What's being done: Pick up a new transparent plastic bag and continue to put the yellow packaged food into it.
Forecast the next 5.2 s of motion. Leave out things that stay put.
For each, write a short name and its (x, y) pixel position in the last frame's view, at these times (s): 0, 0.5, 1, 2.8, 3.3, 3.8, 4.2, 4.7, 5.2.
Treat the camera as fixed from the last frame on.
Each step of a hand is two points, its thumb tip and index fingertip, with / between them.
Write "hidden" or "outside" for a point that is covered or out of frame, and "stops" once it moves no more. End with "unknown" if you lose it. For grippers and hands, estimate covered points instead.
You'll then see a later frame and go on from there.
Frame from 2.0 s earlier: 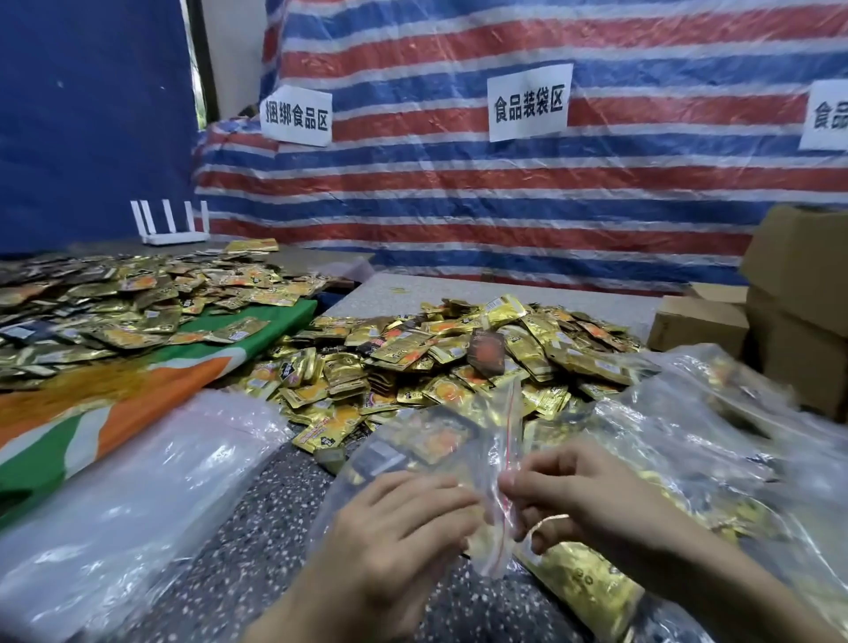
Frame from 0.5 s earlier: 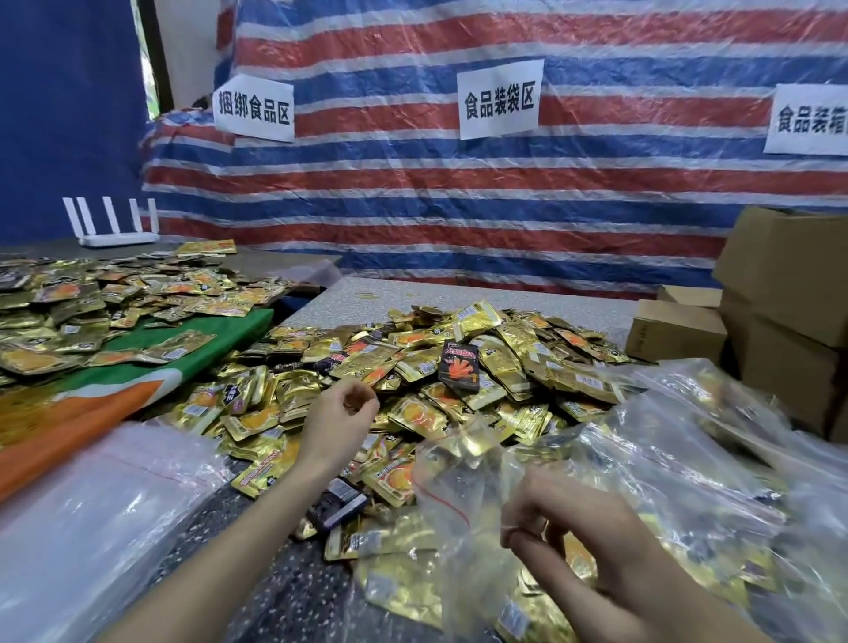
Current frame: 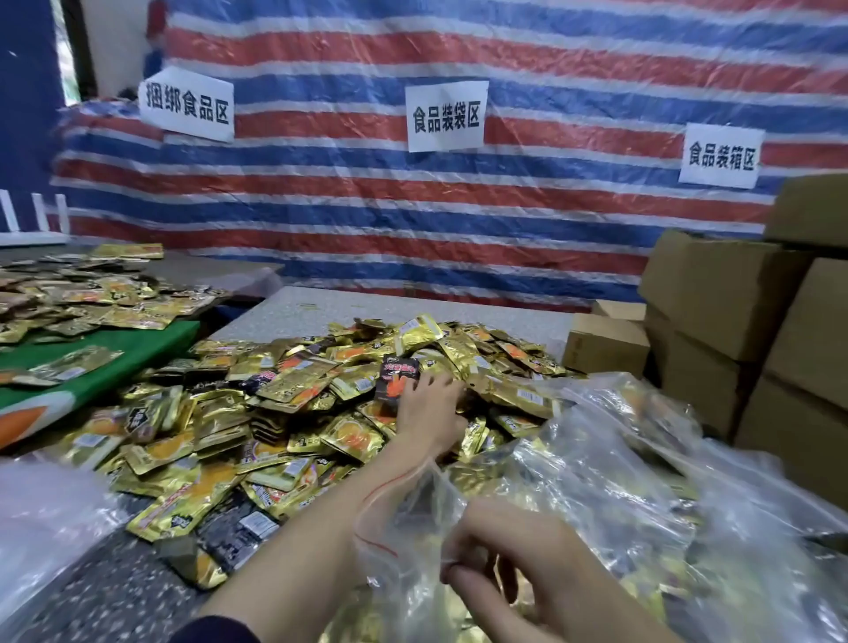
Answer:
transparent zip bag: (408, 557) (440, 585) (441, 623) (485, 537) (492, 557) (457, 615) outside outside outside
bundle of gold snack packets: (437, 371) (450, 381) (388, 380) (551, 587) (565, 631) outside hidden hidden hidden
bundle of black and gold snack packets: (510, 394) (510, 394) (510, 394) (510, 394) (516, 389) (391, 330) (387, 508) outside outside
left hand: (456, 413)/(462, 382) (425, 360)/(435, 354) (313, 295)/(332, 319) (492, 400)/(498, 364) (485, 388)/(485, 382) (386, 291)/(382, 280) (441, 432)/(425, 387) (504, 486)/(448, 438) (299, 593)/(290, 574)
right hand: (451, 575)/(455, 576) (484, 543)/(490, 557) (472, 583)/(476, 592) (525, 535)/(525, 537) (528, 540)/(529, 545) (493, 578)/(494, 587) (438, 639)/(427, 636) (449, 625)/(439, 629) (434, 635)/(451, 565)

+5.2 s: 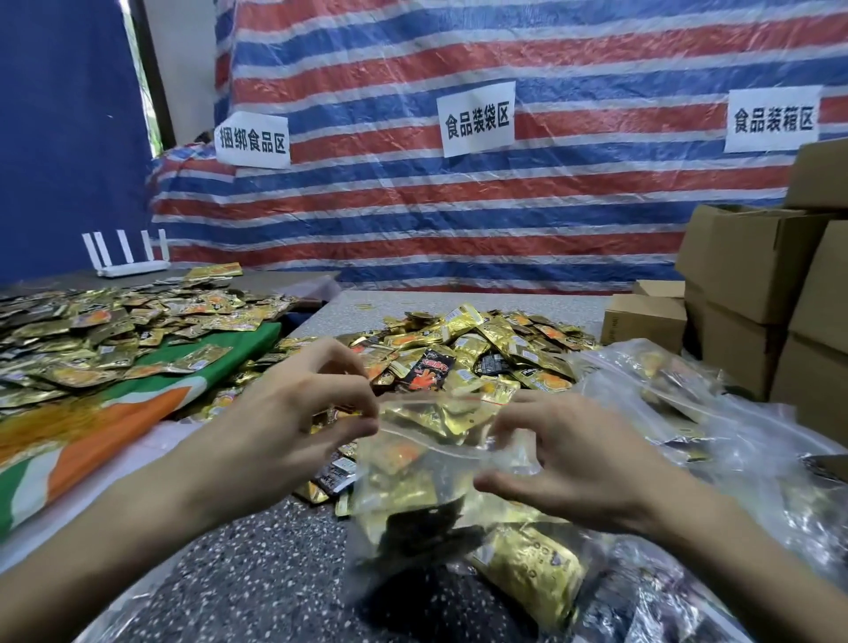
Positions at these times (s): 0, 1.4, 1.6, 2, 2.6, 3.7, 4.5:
transparent zip bag: (427, 497) (374, 504) (367, 505) (371, 511) (383, 516) (395, 483) (474, 428)
bundle of gold snack packets: (424, 546) (395, 569) (391, 566) (394, 568) (397, 573) (393, 555) (436, 485)
bundle of black and gold snack packets: (421, 520) (389, 520) (386, 517) (389, 522) (393, 540) (402, 510) (455, 451)
left hand: (390, 432)/(382, 437) (370, 401)/(352, 389) (365, 403)/(343, 393) (369, 412)/(362, 413) (382, 415)/(383, 427) (338, 381)/(347, 394) (423, 319)/(431, 336)
right hand: (467, 479)/(480, 452) (361, 422)/(367, 386) (371, 409)/(375, 411) (373, 417)/(379, 419) (377, 419)/(385, 422) (484, 442)/(486, 450) (552, 428)/(591, 459)

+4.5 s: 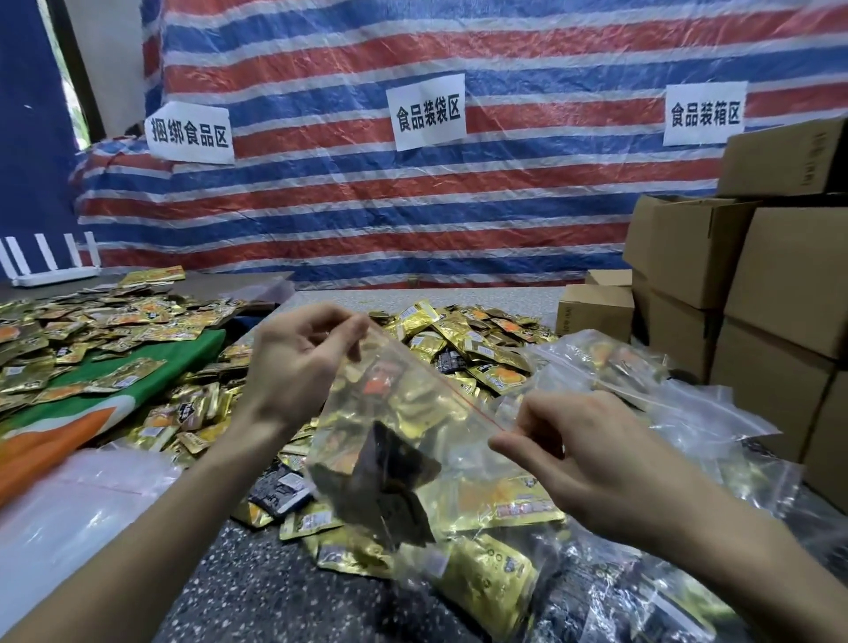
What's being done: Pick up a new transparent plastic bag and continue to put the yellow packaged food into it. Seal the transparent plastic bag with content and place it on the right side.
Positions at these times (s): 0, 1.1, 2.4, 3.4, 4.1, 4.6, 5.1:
transparent zip bag: (404, 444) (494, 424) (489, 409) stops
bundle of black and gold snack packets: (391, 467) hidden (499, 421) stops
transparent zip bag: hidden hidden (111, 499) (285, 502) (288, 509) (315, 489) (342, 463)
left hand: (358, 323)/(367, 340) (449, 381)/(455, 365) (116, 480)/(122, 506) (275, 554)/(316, 509) (264, 491)/(264, 522) (248, 420)/(259, 451) (276, 426)/(266, 388)
right hand: (490, 436)/(533, 464) (491, 386)/(506, 369) (328, 442)/(341, 481) (310, 520)/(331, 537) (355, 527)/(323, 500) (357, 504)/(347, 503) (368, 486)/(356, 476)

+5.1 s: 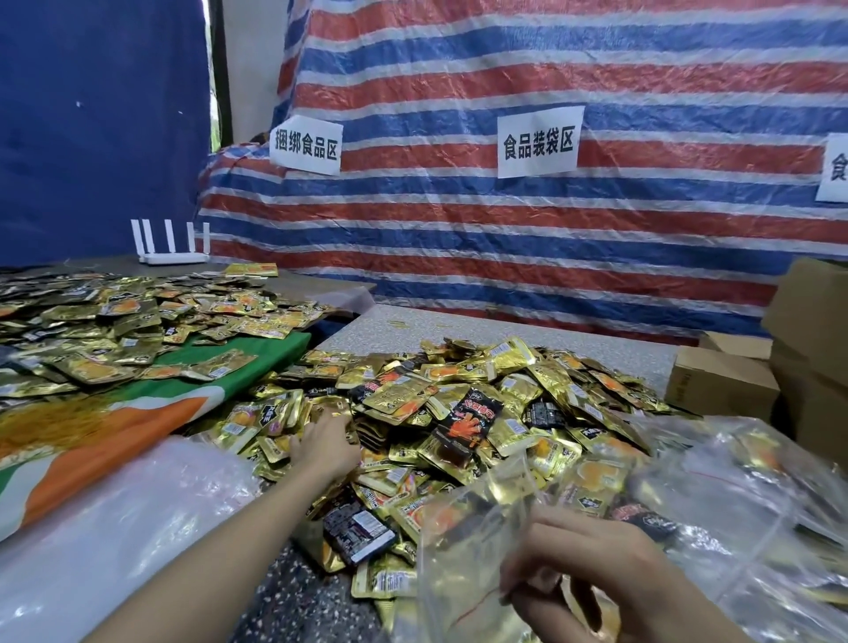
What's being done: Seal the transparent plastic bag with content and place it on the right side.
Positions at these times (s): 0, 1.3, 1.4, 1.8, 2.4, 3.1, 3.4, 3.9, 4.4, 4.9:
transparent zip bag: (474, 557) outside (460, 642) (487, 596) (496, 539) (530, 516) (553, 516) (552, 534) (541, 557) (519, 599)
bundle of gold snack packets: (331, 422) (461, 592) (471, 594) outside (505, 637) (523, 600) (550, 601) (556, 642) outside outside
bundle of gold snack packets: hidden hidden hidden hidden (405, 399) (405, 399) (412, 402) (380, 416) (432, 378) (547, 403)
left hand: (352, 450)/(347, 406) (479, 466)/(463, 500) (497, 483)/(494, 506) (490, 512)/(496, 453) (339, 484)/(325, 479) (402, 435)/(395, 383) (394, 420)/(409, 389) (398, 403)/(399, 369) (416, 360)/(419, 354) (463, 304)/(445, 288)
right hand: (505, 597)/(499, 588) (488, 620)/(482, 630) (492, 616)/(482, 617) (498, 583)/(503, 587) (513, 473)/(509, 472) (576, 473)/(571, 471) (597, 474)/(600, 474) (604, 487)/(598, 488) (578, 488)/(581, 488) (547, 506)/(547, 506)

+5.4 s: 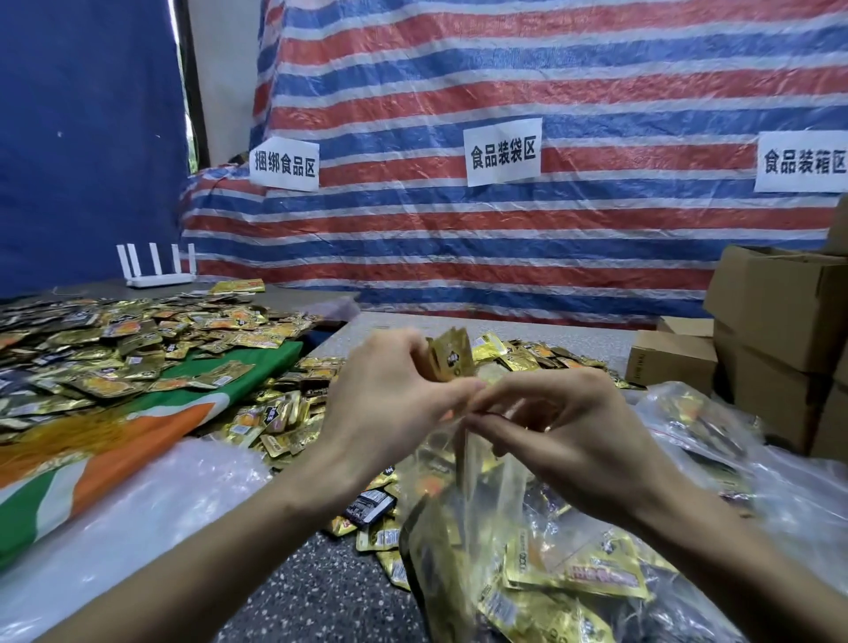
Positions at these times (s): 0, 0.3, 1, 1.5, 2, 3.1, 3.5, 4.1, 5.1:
transparent zip bag: (461, 524) (480, 514) (404, 536) (397, 533) (407, 548) (417, 575) (420, 573) (423, 535) (420, 568)
bundle of gold snack packets: (435, 570) (466, 575) (362, 592) (374, 596) (375, 621) (402, 641) (405, 629) (411, 585) (410, 627)
bundle of gold snack packets: (450, 384) (483, 560) (357, 577) (340, 605) (320, 619) (327, 638) (354, 612) (380, 551) outside
left hand: (485, 380)/(434, 388) (487, 364)/(461, 453) (378, 450)/(370, 452) (314, 461)/(316, 447) (327, 443)/(322, 445) (389, 465)/(380, 477) (401, 474)/(392, 480) (410, 471)/(407, 484) (460, 477)/(451, 467)
right hand: (469, 423)/(470, 426) (486, 420)/(482, 421) (514, 510)/(528, 503) (500, 458)/(497, 458) (529, 450)/(518, 447) (394, 461)/(394, 465) (412, 469)/(407, 467) (418, 466)/(416, 452) (469, 464)/(469, 470)

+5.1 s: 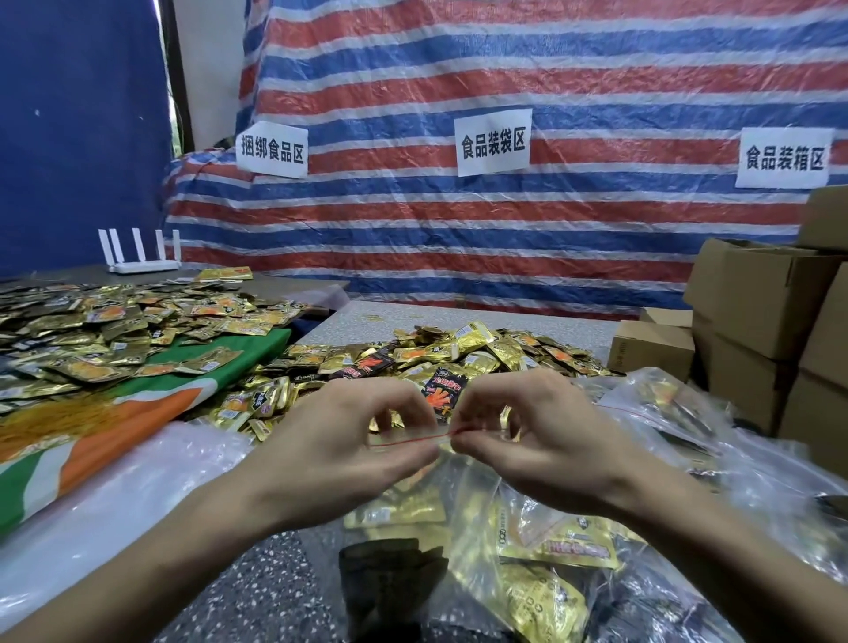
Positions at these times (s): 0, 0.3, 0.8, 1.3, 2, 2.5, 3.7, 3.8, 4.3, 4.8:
transparent zip bag: (404, 533) (408, 532) (417, 554) (414, 535) (446, 535) (455, 538) (465, 540) (466, 533) (495, 485) (464, 371)
bundle of gold snack packets: (394, 586) (395, 589) (407, 606) (408, 589) (437, 586) (452, 589) (429, 598) (431, 593) (474, 533) (441, 426)
bundle of gold snack packets: (380, 570) (381, 572) (392, 593) (394, 571) (424, 565) (437, 571) (417, 577) (417, 568) (460, 515) (441, 413)
left hand: (443, 449)/(434, 440) (426, 442)/(423, 448) (462, 451)/(452, 463) (437, 449)/(427, 459) (413, 452)/(404, 464) (423, 442)/(400, 468) (394, 419)/(390, 444) (396, 415)/(394, 438) (444, 375)/(431, 393) (506, 292)/(498, 316)
right hand: (452, 438)/(452, 444) (470, 442)/(479, 451) (463, 451)/(473, 453) (450, 440)/(455, 442) (452, 438)/(460, 446) (445, 445)/(460, 449) (490, 448)/(488, 456) (508, 451)/(506, 461) (587, 429)/(600, 462) (627, 405)/(661, 465)

